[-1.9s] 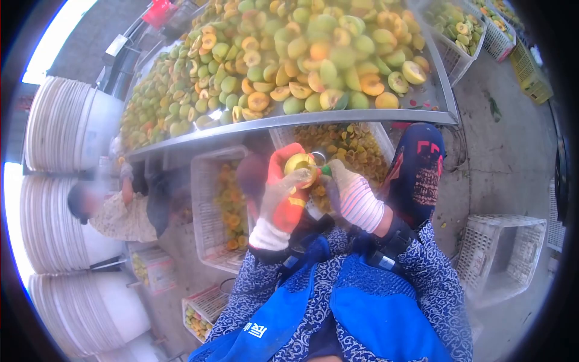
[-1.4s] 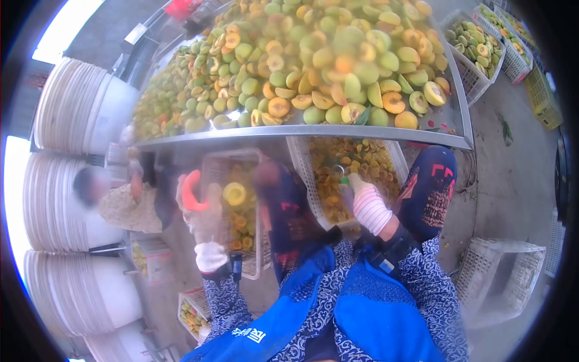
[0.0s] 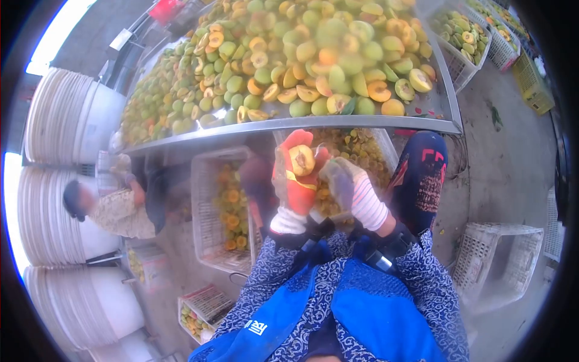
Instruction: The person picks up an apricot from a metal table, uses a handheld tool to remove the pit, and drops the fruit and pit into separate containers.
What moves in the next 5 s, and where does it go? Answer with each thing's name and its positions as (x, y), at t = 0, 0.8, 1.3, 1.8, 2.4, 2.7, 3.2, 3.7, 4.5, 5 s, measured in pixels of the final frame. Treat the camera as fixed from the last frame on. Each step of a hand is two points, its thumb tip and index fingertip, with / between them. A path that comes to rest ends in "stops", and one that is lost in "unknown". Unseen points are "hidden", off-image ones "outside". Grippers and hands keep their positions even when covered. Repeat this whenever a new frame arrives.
green-handled pitting tool: hidden (316, 192) (318, 193) (323, 186) (330, 170) (340, 159) (332, 164) (346, 153) (350, 151) (344, 147)
orange apricot half: (301, 160) (313, 178) (320, 177) (334, 171) (306, 174) (306, 187) hidden hidden hidden hidden
yellow apricot half: (257, 115) (257, 115) (257, 115) (257, 115) (257, 115) (257, 115) (257, 115) (270, 111) hidden hidden
left hand: (280, 149)/(299, 135) (294, 153)/(317, 158) (299, 154)/(323, 159) (319, 152)/(343, 170) (306, 175)/(305, 153) (307, 185)/(303, 165) (242, 120)/(236, 112) (263, 106)/(262, 101) (268, 95)/(267, 91) (310, 88)/(294, 76)
right hand: (325, 171)/(323, 175) (312, 199)/(311, 202) (314, 198)/(305, 201) (328, 185)/(341, 214) (330, 184)/(334, 176) (341, 173)/(345, 168) (329, 174)/(328, 173) (335, 147)/(332, 151) (342, 138)/(338, 141) (336, 144)/(335, 147)

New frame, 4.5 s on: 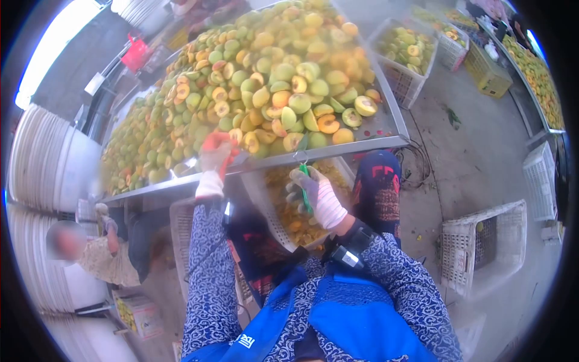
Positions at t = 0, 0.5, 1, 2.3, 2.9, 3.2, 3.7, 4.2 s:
green-handled pitting tool: (305, 181) (302, 179) (318, 173) (298, 192) (287, 204) (283, 213) (280, 223) (290, 230)
yellow apricot half: hidden hidden (286, 158) (281, 197) (271, 201) (273, 202) (273, 210) (281, 207)
left hand: (231, 142)/(230, 138) (266, 132)/(252, 122) (280, 166)/(278, 154) (264, 181)/(278, 173) (247, 190)/(264, 180) (251, 190)/(268, 183) (255, 198)/(275, 194) (266, 194)/(287, 195)
right hand: (296, 172)/(294, 175) (294, 177)/(293, 180) (313, 165)/(307, 169) (291, 195)/(292, 192) (283, 212)/(285, 213) (281, 219)/(281, 219) (280, 222)/(283, 242) (286, 214)/(298, 240)

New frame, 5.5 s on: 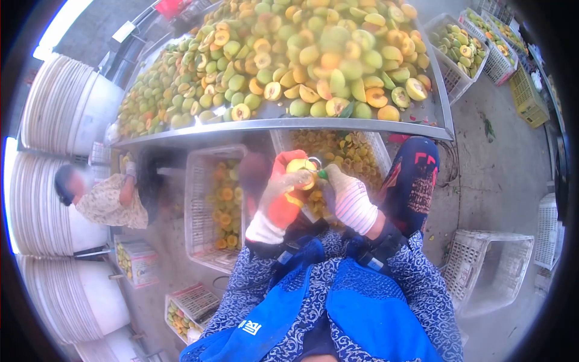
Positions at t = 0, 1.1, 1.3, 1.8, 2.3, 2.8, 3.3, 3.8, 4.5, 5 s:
green-handled pitting tool: (321, 172) (316, 171) (340, 156) (335, 158) (367, 148) (319, 167) (314, 178) (312, 178) (319, 183) (343, 172)
orange-yellow apricot half: (273, 91) hidden hidden (312, 174) (300, 156) (308, 156) (306, 164) (307, 162) (318, 166) (301, 155)
apricot pit: hidden hidden hidden hidden (299, 156) (310, 156) (307, 166) (308, 164) (331, 157) (347, 152)
left hand: (305, 174)/(299, 155) (276, 93)/(270, 87) (270, 97)/(270, 81) (301, 153)/(317, 139) (277, 139)/(297, 132) (283, 139)/(304, 136) (286, 140)/(308, 144) (281, 140)/(309, 143) (300, 150)/(323, 156) (287, 139)/(301, 134)
right hand: (321, 183)/(325, 176) (320, 181)/(320, 177) (334, 158)/(332, 162) (325, 170)/(327, 156) (367, 141)/(358, 135) (317, 170)/(315, 174) (310, 186)/(307, 185) (310, 180)/(307, 184) (319, 176)/(329, 201) (341, 162)/(340, 186)

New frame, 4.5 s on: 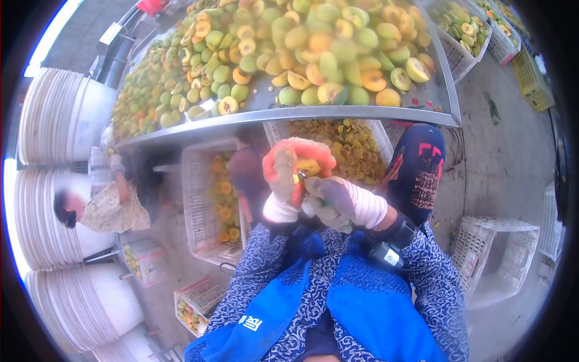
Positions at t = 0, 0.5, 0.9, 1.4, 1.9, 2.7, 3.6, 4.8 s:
green-handled pitting tool: (309, 186) (337, 171) (311, 167) (331, 155) (323, 158) (342, 146) (313, 162) (313, 180)
orange-yellow apricot half: (307, 167) (291, 151) (284, 172) (200, 191) hidden hidden hidden hidden
yellow apricot half: (228, 106) (228, 106) (228, 106) (228, 106) (237, 104) (314, 154) (296, 151) (303, 165)
apricot pit: (323, 154) (341, 148) hidden hidden hidden hidden hidden hidden
apricot pit: hidden hidden hidden hidden hidden hidden (296, 152) (304, 165)
left hand: (283, 154)/(313, 154) (274, 135)/(289, 128) (288, 178)/(282, 149) (188, 179)/(171, 166) (235, 103)/(227, 92) (317, 152)/(320, 133) (278, 134)/(292, 125) (286, 142)/(313, 145)
right hand: (310, 178)/(322, 205) (335, 160)/(334, 186) (312, 179)/(316, 173) (324, 162)/(332, 155) (319, 164)/(324, 162) (334, 140)/(327, 138) (310, 170)/(315, 168) (312, 169)/(314, 204)

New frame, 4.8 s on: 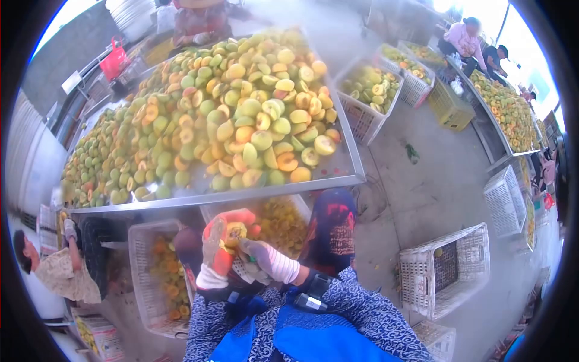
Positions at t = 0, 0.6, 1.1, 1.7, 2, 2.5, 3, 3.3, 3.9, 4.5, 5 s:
green-handled pitting tool: (244, 246) (235, 246) (233, 245) (244, 242) (249, 241) (258, 239) (253, 229) (266, 228) (263, 234) (256, 232) (255, 235)
yellow apricot half: (234, 234) (233, 236) (239, 234) (243, 239) (247, 234) (224, 230) (231, 240) (224, 240) (212, 240) hidden hidden
green-skinned apricot half: (182, 179) (182, 179) (182, 179) (182, 179) (182, 179) (182, 179) (182, 179) (182, 179) (182, 179) (180, 175) (168, 174)
apricot pit: (235, 234) hidden hidden hidden hidden (251, 221) (248, 217) (260, 211) (255, 214) hidden hidden
left hand: (220, 219)/(240, 219) (219, 222)/(231, 219) (220, 223)/(235, 220) (234, 229)/(247, 231) (231, 220)/(251, 224) (204, 217)/(221, 211) (231, 238)/(230, 225) (224, 239)/(221, 226) (208, 236)/(197, 227) (180, 178)/(168, 170) (163, 172)/(164, 165)
right hand: (243, 238)/(248, 264) (229, 252)/(220, 256) (230, 243)/(219, 246) (239, 248)/(236, 263) (245, 241)/(259, 263) (258, 221)/(248, 239) (245, 234)/(245, 235) (260, 223)/(259, 230) (259, 239)/(264, 235) (253, 237)/(257, 231) (252, 240)/(253, 243)

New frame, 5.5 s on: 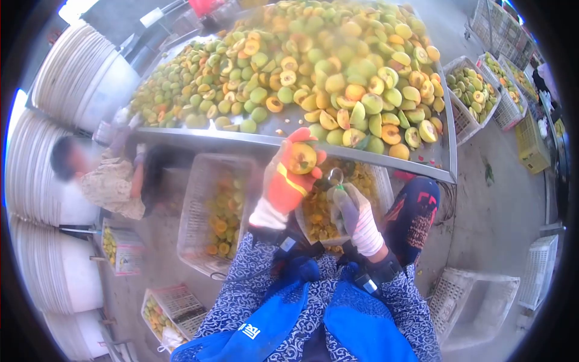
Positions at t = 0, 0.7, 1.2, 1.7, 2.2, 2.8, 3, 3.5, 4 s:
green-handled pitting tool: (339, 186) (333, 193) (327, 197) (329, 199) (328, 200) (337, 191) (340, 188) (333, 195) (327, 202)
green-skinned apricot half: (301, 157) (330, 181) (326, 186) (331, 187) (331, 189) (336, 183) (340, 181) (342, 190) (334, 186)
left hand: (283, 142)/(304, 133) (314, 160)/(335, 160) (321, 150)/(340, 171) (321, 157)/(344, 173) (314, 159)/(335, 175) (325, 150)/(339, 174) (333, 149)/(343, 171) (344, 163)/(349, 181) (332, 154)/(341, 167)
right hand: (338, 192)/(333, 199) (331, 194)/(320, 194) (326, 201)/(318, 200) (330, 200)/(318, 207) (328, 201)/(317, 209) (341, 191)/(344, 217) (344, 191)/(347, 215) (335, 197)/(335, 221) (330, 211)/(324, 210)

